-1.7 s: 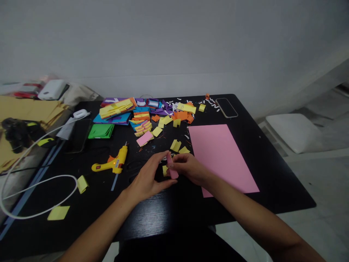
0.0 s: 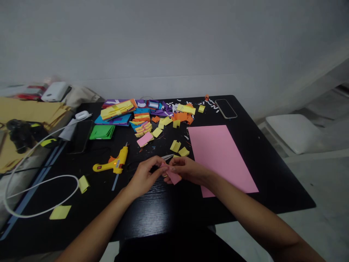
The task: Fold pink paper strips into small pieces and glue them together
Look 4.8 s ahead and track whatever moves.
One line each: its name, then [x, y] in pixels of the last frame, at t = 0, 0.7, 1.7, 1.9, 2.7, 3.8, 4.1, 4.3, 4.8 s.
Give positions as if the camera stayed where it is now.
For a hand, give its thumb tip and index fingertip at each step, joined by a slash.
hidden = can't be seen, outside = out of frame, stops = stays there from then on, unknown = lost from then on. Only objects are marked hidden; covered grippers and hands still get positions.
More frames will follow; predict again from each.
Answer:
small folded pink paper strip: [172, 175] [172, 130] stops
small folded yellow paper piece: [166, 171] [166, 171] [166, 171] [167, 170] [170, 160] [168, 158] [158, 150] [157, 154] [169, 171]
left hand: [168, 166]/[166, 167] [170, 127]/[167, 127] [160, 154]/[159, 161] [166, 169]/[167, 164] [166, 163]/[164, 166] [169, 164]/[168, 163] [157, 154]/[157, 158] [157, 154]/[156, 159] [166, 170]/[170, 165]
right hand: [169, 169]/[170, 169] [170, 166]/[163, 167] [177, 157]/[178, 153] [174, 163]/[173, 158] [170, 166]/[168, 159] [170, 161]/[171, 158] [176, 150]/[178, 152] [183, 142]/[181, 144] [203, 163]/[200, 162]

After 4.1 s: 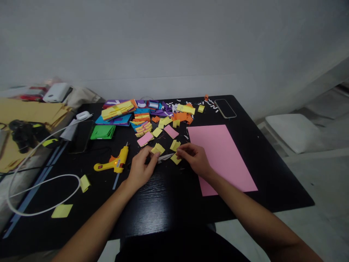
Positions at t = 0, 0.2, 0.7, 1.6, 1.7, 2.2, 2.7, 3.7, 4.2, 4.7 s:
small folded yellow paper piece: [158, 150] [156, 154] [169, 185] [168, 193] stops
large pink paper sheet: [220, 158] [220, 158] [220, 158] [220, 158] [220, 158] [220, 158] [220, 158] [221, 145] [222, 186] [198, 194]
large pink paper sheet: hidden hidden hidden hidden hidden hidden hidden hidden [201, 178] [181, 187]
left hand: [157, 153]/[157, 158] [157, 154]/[156, 159] [166, 170]/[170, 165] [167, 183]/[168, 179] [168, 185]/[170, 183] [169, 188]/[172, 187] [168, 188]/[171, 188] [168, 189]/[172, 188] [169, 182]/[182, 179] [168, 198]/[171, 193]
right hand: [176, 150]/[177, 151] [182, 141]/[181, 143] [202, 162]/[199, 161] [200, 167]/[198, 172] [200, 164]/[197, 169] [195, 164]/[187, 156] [192, 164]/[182, 151] [221, 158]/[223, 157] [243, 168]/[237, 156] [218, 190]/[213, 162]

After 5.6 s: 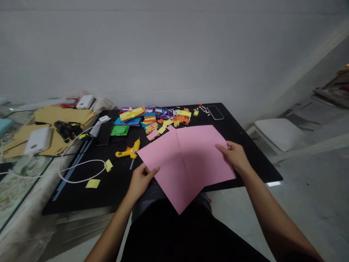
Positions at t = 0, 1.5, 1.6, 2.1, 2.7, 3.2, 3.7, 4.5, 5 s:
large pink paper sheet: [206, 153] [215, 154] stops
large pink paper sheet: [169, 167] [168, 179] [170, 178] [171, 176] [166, 175] [166, 171] [164, 175] [163, 175] [163, 178]
left hand: [159, 168]/[156, 168] [149, 174]/[152, 167] [146, 173]/[151, 172] [144, 182]/[150, 172] [164, 169]/[162, 167] [163, 168]/[158, 159] [160, 164]/[157, 157] [160, 164]/[156, 158] [150, 155]/[151, 156]
right hand: [215, 144]/[218, 150] [191, 158]/[185, 160] [191, 156]/[184, 158] [182, 158]/[187, 154] [176, 162]/[179, 149] [176, 153]/[179, 153] [176, 157]/[173, 149] [175, 156]/[170, 148] [175, 156]/[169, 150]

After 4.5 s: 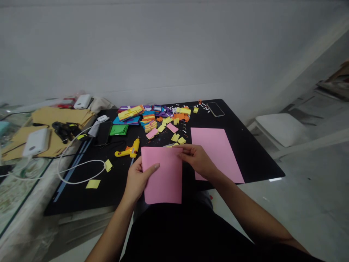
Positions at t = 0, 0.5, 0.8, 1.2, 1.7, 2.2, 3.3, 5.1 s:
large pink paper sheet: [162, 175] [162, 178] [163, 181] [163, 181] [169, 185] [168, 174] [175, 172] [179, 154]
white earbud case: [102, 118] [102, 118] [102, 118] [102, 118] [102, 118] [102, 118] [102, 118] [106, 141]
left hand: [159, 163]/[155, 157] [149, 154]/[150, 156] [145, 151]/[143, 158] [148, 152]/[148, 156] [174, 150]/[172, 157] [154, 156]/[153, 161] [156, 156]/[152, 169] [108, 144]/[108, 143]
right hand: [175, 155]/[170, 147] [174, 155]/[169, 148] [176, 154]/[170, 148] [178, 155]/[173, 149] [170, 141]/[173, 146] [190, 159]/[193, 160] [181, 144]/[180, 152] unknown

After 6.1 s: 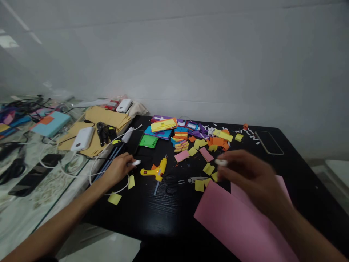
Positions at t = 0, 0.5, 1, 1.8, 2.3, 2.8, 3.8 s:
large pink paper sheet: [237, 226] [237, 226] [237, 226] [237, 226] [237, 226] [226, 210] [218, 251]
white earbud case: [135, 163] [133, 158] [140, 166] [144, 163] [133, 128] [138, 123] [138, 127]
white earbud: [221, 162] [170, 158] [146, 159] hidden hidden hidden hidden
left hand: [136, 163]/[133, 166] [136, 160]/[135, 161] [145, 159]/[145, 162] [148, 164]/[149, 160] [138, 130]/[134, 128] [143, 121]/[140, 118] [192, 197]/[191, 204]
right hand: [211, 172]/[210, 164] [167, 162]/[168, 157] [147, 160]/[144, 160] [170, 175]/[165, 163] [272, 213]/[271, 212] [238, 215]/[234, 199] [208, 200]/[206, 204]

